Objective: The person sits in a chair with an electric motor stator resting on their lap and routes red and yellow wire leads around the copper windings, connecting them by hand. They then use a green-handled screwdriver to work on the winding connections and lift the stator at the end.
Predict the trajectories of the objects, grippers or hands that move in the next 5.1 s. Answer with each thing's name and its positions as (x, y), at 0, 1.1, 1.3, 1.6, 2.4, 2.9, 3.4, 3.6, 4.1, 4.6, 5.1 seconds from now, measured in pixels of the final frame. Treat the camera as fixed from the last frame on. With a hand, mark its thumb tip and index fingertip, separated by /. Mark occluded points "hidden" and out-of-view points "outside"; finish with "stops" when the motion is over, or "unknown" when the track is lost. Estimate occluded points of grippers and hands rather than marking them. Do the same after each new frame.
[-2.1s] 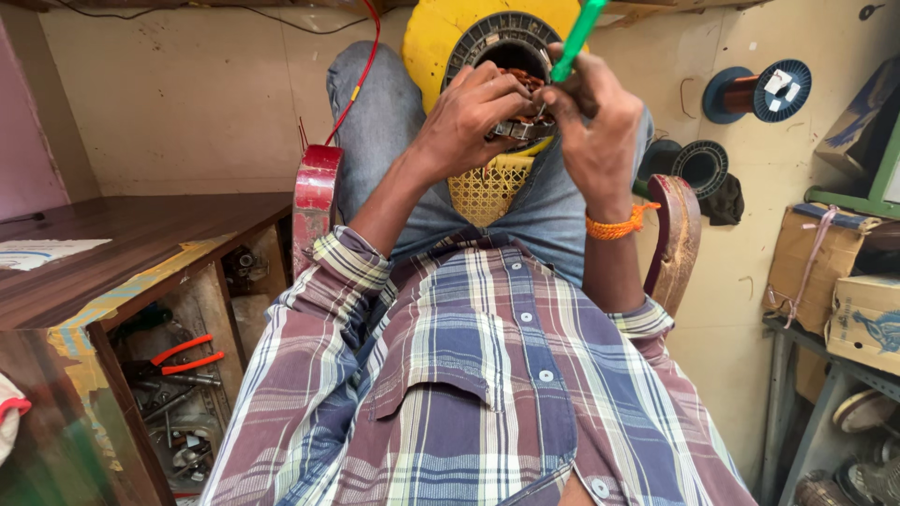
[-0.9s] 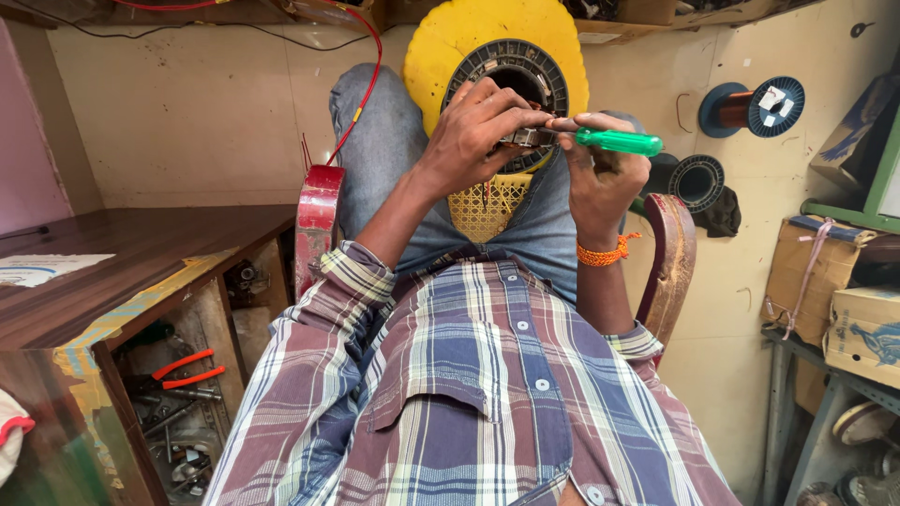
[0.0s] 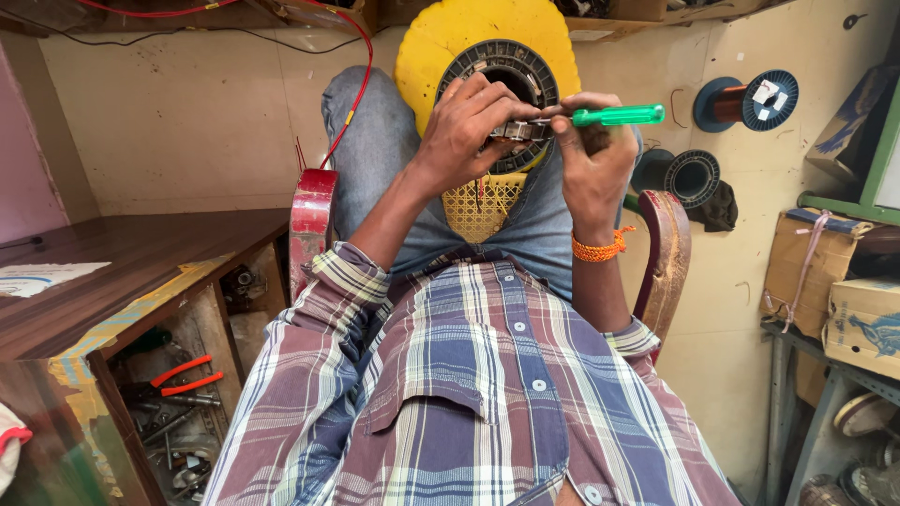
motor stator with copper windings: (517, 131) (520, 103) (519, 103) (517, 103) (521, 102) (521, 105) (518, 109) (513, 102) (516, 124) stops
green-handled screwdriver: (599, 117) (608, 121) (605, 126) (594, 126) (588, 132) (595, 143) (607, 136) stops
left hand: (520, 145)/(534, 110) (526, 123)/(540, 80) (526, 129)/(541, 79) (529, 126)/(541, 80) (531, 124)/(541, 85) (530, 128)/(540, 87) (521, 131)/(532, 74) (516, 126)/(520, 81) (517, 138)/(523, 105) stops
right hand: (554, 120)/(569, 106) (567, 114)/(579, 103) (564, 117)/(577, 106) (555, 115)/(568, 101) (547, 120)/(552, 115) (550, 125)/(558, 122) (569, 124)/(578, 119) (579, 123)/(585, 117) (565, 127)/(574, 119) stops

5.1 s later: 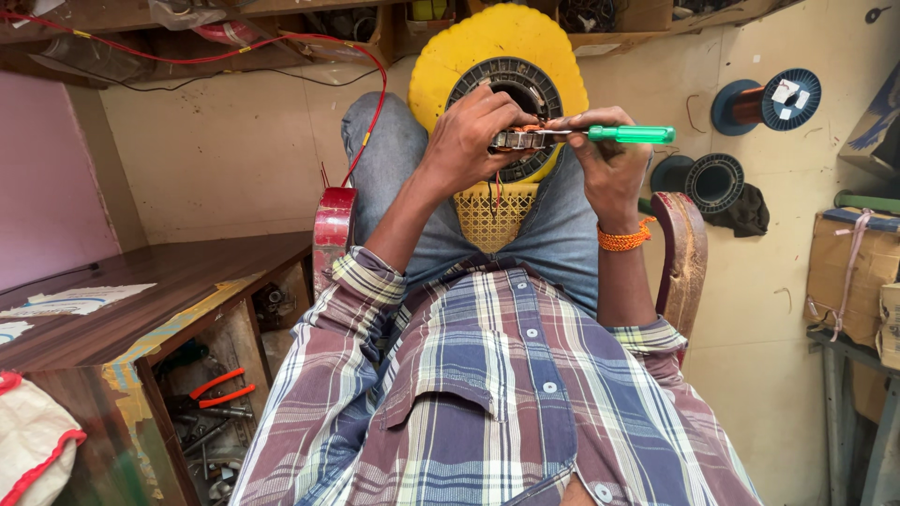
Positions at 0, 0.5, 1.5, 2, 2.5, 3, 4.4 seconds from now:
green-handled screwdriver: (612, 134) (600, 111) (607, 131) (604, 138) (612, 149) (612, 166) (666, 154)
left hand: (524, 152)/(528, 120) (529, 150)/(533, 112) (524, 155)/(536, 97) (514, 147)/(523, 90) (521, 153)/(518, 110) (523, 166)/(515, 131) (515, 144)/(518, 103)
right hand: (569, 133)/(577, 122) (556, 122)/(559, 103) (560, 129)/(567, 112) (562, 138)/(569, 121) (570, 148)/(579, 133) (575, 166)/(582, 152) (640, 144)/(638, 136)

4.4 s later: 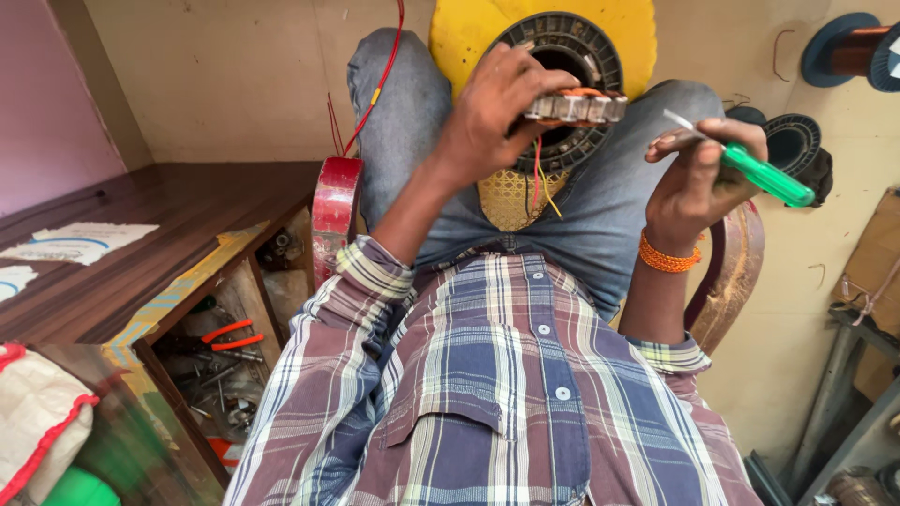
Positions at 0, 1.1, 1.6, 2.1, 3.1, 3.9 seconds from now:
motor stator with copper windings: (571, 107) (563, 87) (566, 84) (565, 79) (535, 119) (540, 98)
green-handled screwdriver: (742, 162) (696, 99) (689, 96) (672, 107) (725, 180) (657, 156)
left hand: (555, 124)/(567, 79) (563, 111)/(581, 61) (566, 113)/(589, 64) (578, 91)/(590, 42) (512, 123)/(553, 115) (576, 115)/(573, 64)
right hand: (713, 147)/(712, 130) (632, 80)/(648, 73) (617, 85)/(641, 78) (611, 82)/(628, 86) (702, 148)/(701, 146) (687, 153)/(695, 117)

